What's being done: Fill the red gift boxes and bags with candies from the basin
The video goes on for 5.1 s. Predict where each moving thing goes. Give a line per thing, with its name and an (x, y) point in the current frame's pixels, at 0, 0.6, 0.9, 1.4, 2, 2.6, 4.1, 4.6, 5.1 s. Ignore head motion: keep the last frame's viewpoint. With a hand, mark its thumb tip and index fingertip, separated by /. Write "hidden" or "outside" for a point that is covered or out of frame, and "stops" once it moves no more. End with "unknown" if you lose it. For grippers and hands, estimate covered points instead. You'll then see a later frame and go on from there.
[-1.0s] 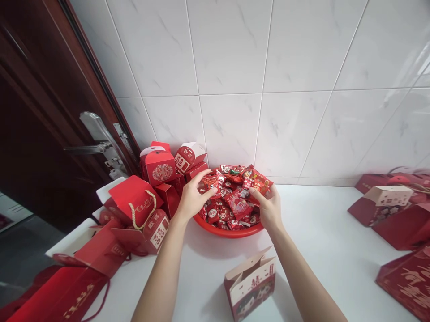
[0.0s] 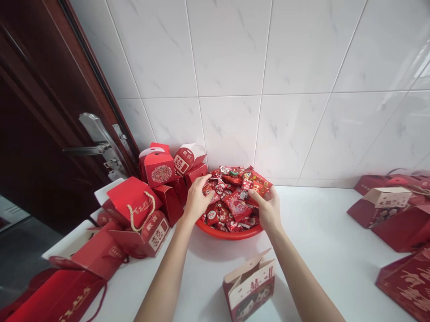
small red gift box with cream top and cartoon couple: (251, 289) (251, 289) (251, 289) (251, 289) (251, 289) (251, 289) (256, 293) (257, 297) (259, 297)
orange-red snack packet with candies: (257, 183) (257, 183) (258, 182) (258, 183) (265, 189) (313, 226) (277, 224) (270, 222) (279, 237)
red candy packet with round white label: hidden hidden hidden (228, 188) (233, 189) (248, 246) hidden hidden hidden
left hand: (211, 189)/(212, 176) (240, 208)/(240, 194) (235, 199)/(239, 192) (227, 182)/(223, 183) (231, 182)/(226, 184) (248, 239)/(245, 234) (250, 267)/(259, 272) (252, 278)/(258, 252) (252, 279)/(263, 264)
right hand: (249, 188)/(256, 181) (249, 188)/(256, 181) (250, 188)/(256, 180) (250, 188)/(256, 180) (259, 196)/(260, 182) (308, 241)/(300, 207) (267, 244)/(270, 214) (255, 231)/(264, 210) (265, 258)/(268, 224)

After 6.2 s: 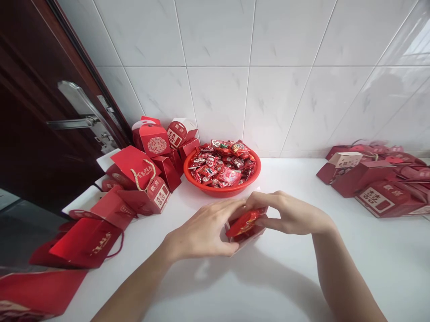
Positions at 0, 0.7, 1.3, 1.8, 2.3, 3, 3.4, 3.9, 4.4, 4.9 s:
small red gift box with cream top and cartoon couple: (243, 233) (249, 241) (240, 223) (236, 209) (236, 211) (239, 210) (242, 204) (241, 203) (240, 207) (251, 207)
orange-red snack packet with candies: (245, 222) (253, 228) hidden hidden hidden hidden hidden hidden hidden hidden
left hand: (247, 242)/(258, 208) (250, 250)/(265, 208) (238, 206)/(243, 193) (233, 201)/(231, 172) (228, 188)/(227, 182) (232, 194)/(230, 191) (233, 192)/(234, 188) (233, 191)/(235, 191) (233, 193)/(236, 196) (245, 199)/(246, 195)
right hand: (257, 220)/(244, 218) (262, 224)/(250, 236) (248, 207)/(241, 202) (248, 203)/(240, 185) (244, 186)/(236, 176) (245, 184)/(240, 182) (245, 186)/(244, 188) (250, 185)/(246, 190) (255, 211)/(256, 212) (240, 231)/(239, 232)

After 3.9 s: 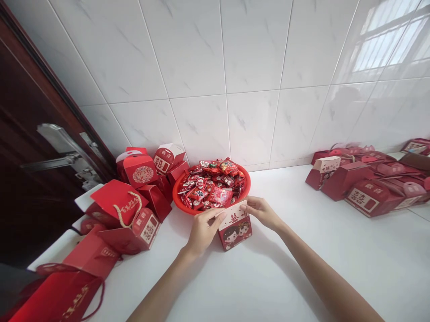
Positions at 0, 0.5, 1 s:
small red gift box with cream top and cartoon couple: (234, 225) (236, 229) (246, 228)
left hand: (225, 213)/(228, 213) (226, 216)/(229, 218) (238, 220)/(239, 216)
right hand: (241, 205)/(239, 210) (252, 231)/(253, 232) (238, 258)/(237, 259)

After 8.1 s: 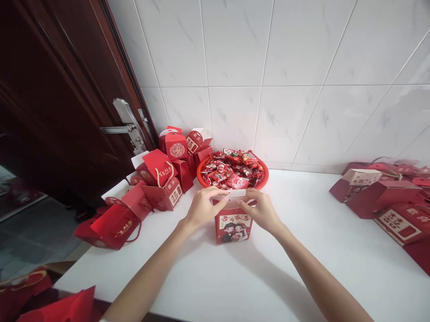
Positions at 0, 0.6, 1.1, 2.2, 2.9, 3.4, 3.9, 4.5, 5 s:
handful of red wrapped candies: hidden hidden hidden hidden (255, 169) (260, 167) (263, 167) (251, 172) (250, 173)
left hand: (227, 197)/(230, 195) (223, 201)/(233, 201) (217, 159)/(216, 149) (225, 171)/(233, 171) (219, 170)/(223, 162) (225, 167)/(225, 165) (227, 159)/(225, 165) (233, 164)/(228, 172) (230, 162)/(231, 168)
right hand: (238, 200)/(243, 209) (236, 199)/(238, 205) (244, 188)/(248, 199) (249, 174)/(252, 175) (255, 166)/(259, 171) (261, 164)/(262, 169) (265, 164)/(266, 168) (242, 168)/(244, 169) (244, 166)/(248, 170)

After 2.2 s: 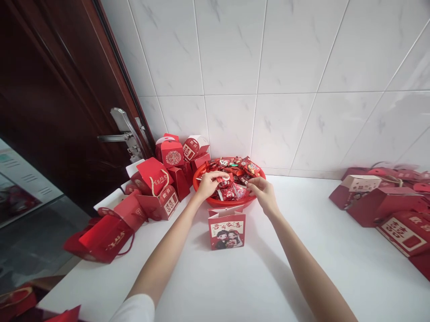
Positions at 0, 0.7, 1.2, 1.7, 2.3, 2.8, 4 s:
handful of red wrapped candies: hidden (251, 176) (256, 175) (260, 175) (247, 180) (246, 180) (249, 176)
left hand: (221, 179)/(230, 178) (215, 178)/(220, 169) (222, 174)/(222, 172) (223, 167)/(221, 172) (229, 171)/(224, 179) (225, 169)/(227, 176) (223, 175)/(224, 175)
right hand: (245, 182)/(248, 183) (251, 174)/(256, 178) (258, 172)/(258, 177) (262, 171)/(263, 175) (238, 176)/(240, 177) (240, 174)/(244, 178) (243, 172)/(249, 177)

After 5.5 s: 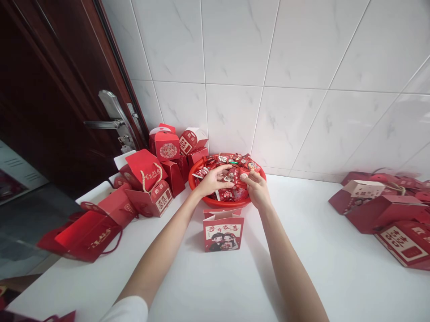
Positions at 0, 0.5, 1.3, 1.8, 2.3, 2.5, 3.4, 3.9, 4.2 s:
left hand: (233, 185)/(234, 167) (233, 183)/(233, 166) (217, 160)/(221, 161) (217, 167)/(214, 166) (211, 163)/(214, 162) (213, 165)/(216, 163) (223, 161)/(224, 160) (223, 166)/(224, 167) (226, 168)/(228, 165)
right hand: (241, 175)/(245, 175) (239, 176)/(243, 175) (249, 171)/(250, 171) stops

